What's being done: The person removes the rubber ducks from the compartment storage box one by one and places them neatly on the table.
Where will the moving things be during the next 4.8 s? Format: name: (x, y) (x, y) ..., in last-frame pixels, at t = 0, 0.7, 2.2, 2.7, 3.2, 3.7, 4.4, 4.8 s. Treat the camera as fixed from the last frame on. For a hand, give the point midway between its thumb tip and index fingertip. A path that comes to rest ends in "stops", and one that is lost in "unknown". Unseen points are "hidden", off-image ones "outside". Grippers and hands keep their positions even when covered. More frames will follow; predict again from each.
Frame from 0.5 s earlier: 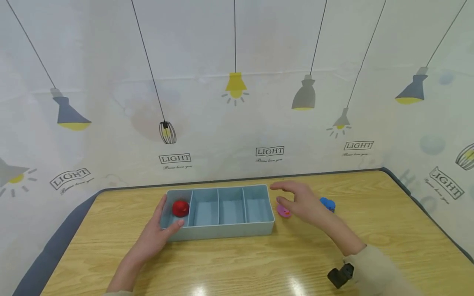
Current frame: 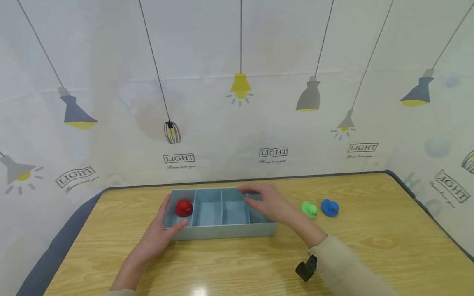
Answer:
right hand: (241, 193) (206, 193) (185, 204) (185, 205) (185, 205) (185, 205) (185, 202) (185, 201)

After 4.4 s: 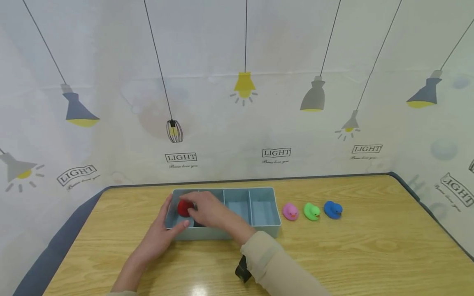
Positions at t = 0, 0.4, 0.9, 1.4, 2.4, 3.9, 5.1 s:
red rubber duck: (185, 207) (185, 208) (184, 208) (184, 208) (182, 213) (243, 196) (335, 193)
right hand: (187, 202) (187, 201) (186, 202) (186, 202) (184, 207) (245, 195) (334, 192)

